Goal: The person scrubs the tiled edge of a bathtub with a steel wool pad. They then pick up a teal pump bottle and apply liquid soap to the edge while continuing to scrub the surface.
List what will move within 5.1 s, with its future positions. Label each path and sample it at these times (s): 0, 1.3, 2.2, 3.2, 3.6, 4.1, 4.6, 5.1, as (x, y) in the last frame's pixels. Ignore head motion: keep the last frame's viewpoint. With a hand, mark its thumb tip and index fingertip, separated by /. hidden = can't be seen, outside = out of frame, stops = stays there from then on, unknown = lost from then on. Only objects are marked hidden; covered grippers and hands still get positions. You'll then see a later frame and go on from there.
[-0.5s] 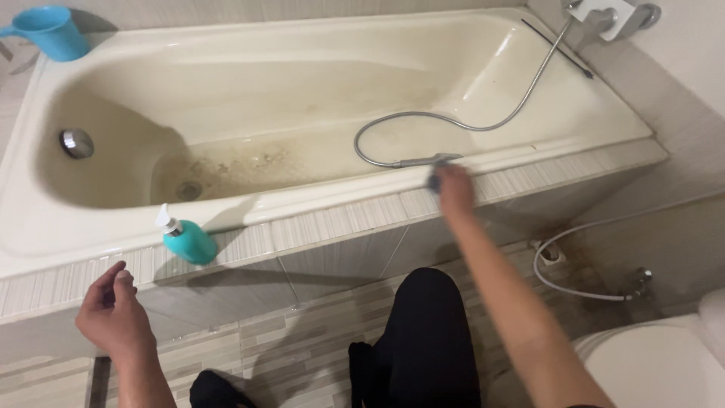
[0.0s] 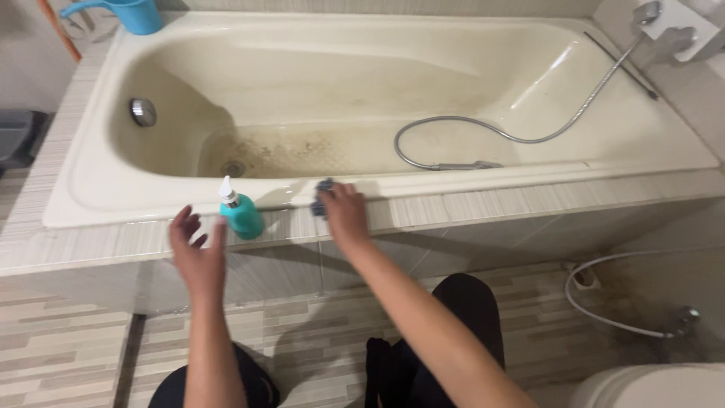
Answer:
steel wool pad: (323, 197) (260, 211) (206, 226) (357, 201) (234, 213) (434, 195) (201, 246) (407, 202)
teal pump bottle: (240, 213) (44, 305) (70, 293) (63, 297) (94, 271) (19, 330) (54, 297) (78, 289)
left hand: (223, 221)/(190, 209) (48, 296)/(9, 309) (70, 288)/(32, 295) (59, 290)/(16, 301) (93, 265)/(56, 273) (7, 324)/outside (43, 290)/(2, 305) (66, 283)/(25, 296)
right hand: (327, 204)/(321, 196) (268, 214)/(259, 206) (212, 223)/(205, 217) (368, 204)/(359, 193) (249, 219)/(236, 207) (443, 206)/(439, 187) (220, 251)/(200, 246) (414, 214)/(412, 193)

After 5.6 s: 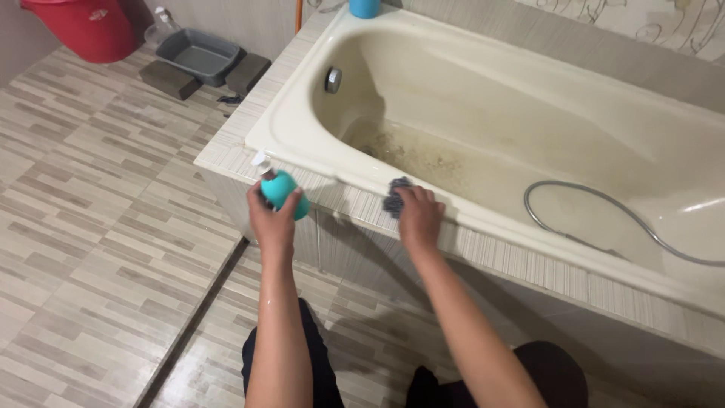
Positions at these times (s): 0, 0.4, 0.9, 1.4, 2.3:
steel wool pad: (397, 197) (588, 251) (444, 213) (642, 292) (628, 302)
teal pump bottle: (281, 192) (341, 180) (339, 176) (332, 176) (332, 176)
left hand: (300, 189)/(266, 179) (354, 197)/(330, 165) (355, 193)/(330, 164) (345, 199)/(305, 173) (541, 247)/(527, 220)
right hand: (408, 205)/(398, 190) (594, 271)/(594, 253) (455, 226)/(445, 209) (651, 307)/(650, 288) (636, 307)/(630, 299)

